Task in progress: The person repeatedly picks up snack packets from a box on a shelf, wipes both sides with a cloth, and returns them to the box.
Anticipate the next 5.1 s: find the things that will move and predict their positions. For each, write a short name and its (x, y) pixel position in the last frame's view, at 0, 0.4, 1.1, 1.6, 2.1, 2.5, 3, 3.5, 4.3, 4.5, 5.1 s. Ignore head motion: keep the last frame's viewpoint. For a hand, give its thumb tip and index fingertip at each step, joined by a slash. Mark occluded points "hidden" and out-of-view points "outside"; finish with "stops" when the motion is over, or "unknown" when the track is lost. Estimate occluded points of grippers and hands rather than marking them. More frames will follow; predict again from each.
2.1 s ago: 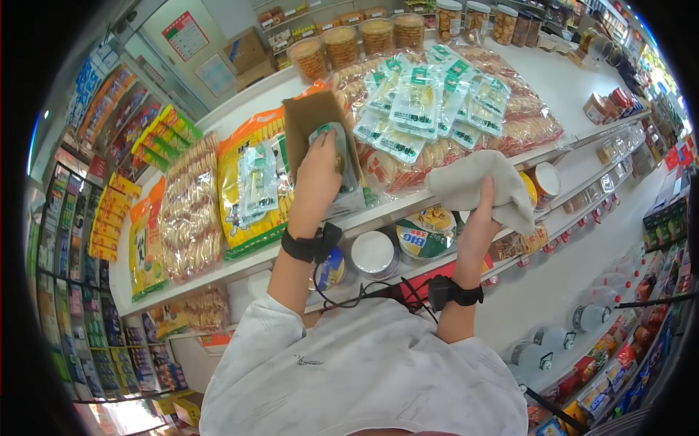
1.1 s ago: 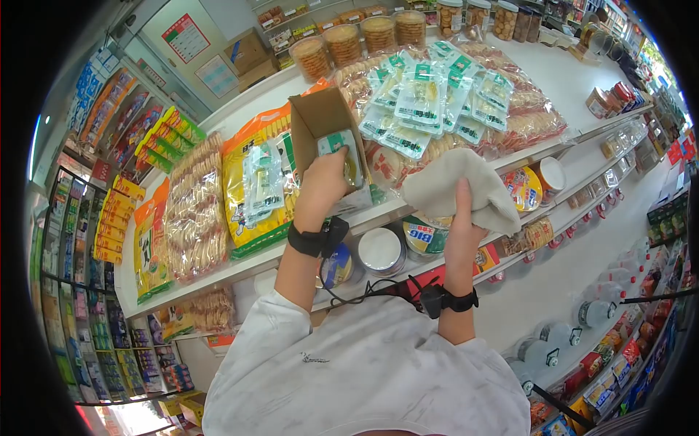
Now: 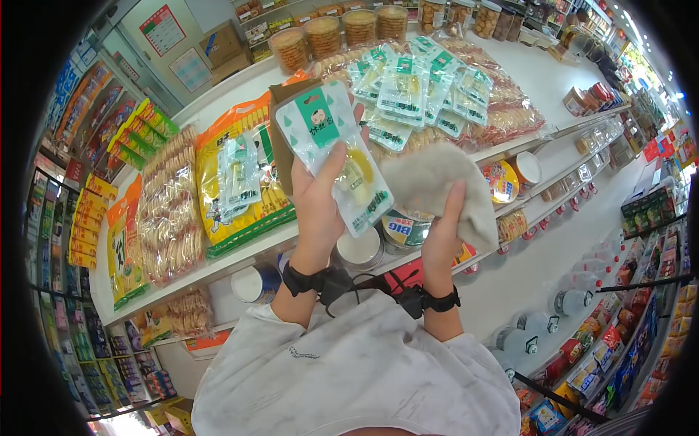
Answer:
light grey wiping cloth: (442, 187) (420, 176) (452, 225) (412, 194) (436, 208) (517, 159) (478, 152) (475, 179) (375, 233) (302, 272) (301, 320)
green and white snack packet: (334, 156) (372, 159) (420, 160) (360, 141) (347, 155) (500, 87) (401, 93) stops
green and white snack packet: hidden (318, 153) (318, 153) (318, 153) (318, 153) (318, 153) (317, 153) (326, 97) (267, 221) (291, 228) (226, 282)
left hand: (342, 139)/(339, 106) (376, 189)/(394, 183) (412, 184)/(388, 133) (339, 153)/(368, 139) (340, 158)/(339, 134) (318, 154)/(313, 134) (323, 188)/(325, 142) (338, 132)/(326, 98) (264, 226)/(265, 194) (277, 267)/(296, 237) (208, 275)/(228, 250)
right hand: (427, 190)/(430, 169) (376, 208)/(376, 169) (407, 216)/(415, 184) (383, 241)/(370, 196) (413, 212)/(410, 191) (488, 139)/(501, 131) (474, 140)/(482, 136) (457, 200)/(466, 176) (340, 268)/(337, 230) (287, 305)/(277, 255) (304, 335)/(302, 312)

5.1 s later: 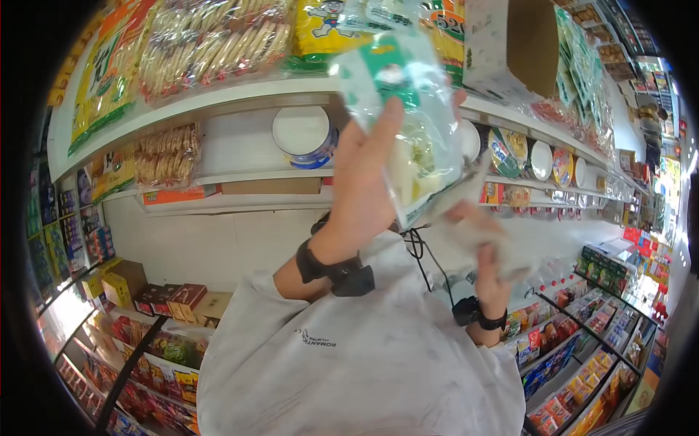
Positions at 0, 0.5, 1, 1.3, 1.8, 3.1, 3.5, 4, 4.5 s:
light grey wiping cloth: (475, 223) (546, 242) (581, 237) (590, 226) (565, 231) (583, 185) (641, 175) (634, 155) (634, 155)
green and white snack packet: (402, 122) (490, 169) (603, 206) (581, 234) (548, 203) (490, 139) (483, 131) (529, 161) (507, 151)
left hand: (397, 96)/(428, 76) (517, 191)/(475, 116) (605, 228)/(592, 197) (589, 232)/(589, 206) (553, 231)/(549, 204) (513, 183)/(501, 139) (508, 166)/(484, 108) (554, 173)/(519, 136) (521, 133)/(510, 139)
right hand: (488, 247)/(468, 211) (514, 235)/(515, 202) (562, 261)/(583, 225) (581, 224)/(574, 197) (552, 219)/(555, 208) (570, 179)/(578, 157) (639, 176)/(637, 167) (601, 123)/(620, 115) (617, 135)/(619, 128)

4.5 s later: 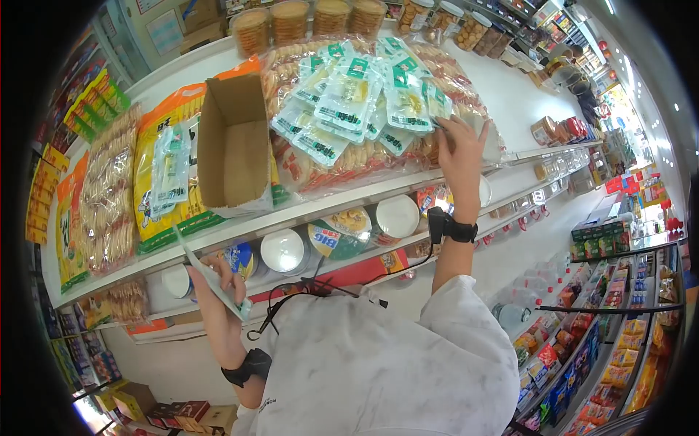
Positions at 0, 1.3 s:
green and white snack packet: (212, 278) (237, 288)
green and white snack packet: (437, 105) (428, 157)
left hand: (194, 268)/(218, 265) (250, 300)/(256, 261)
right hand: (443, 132)/(441, 121) (474, 175)/(481, 165)

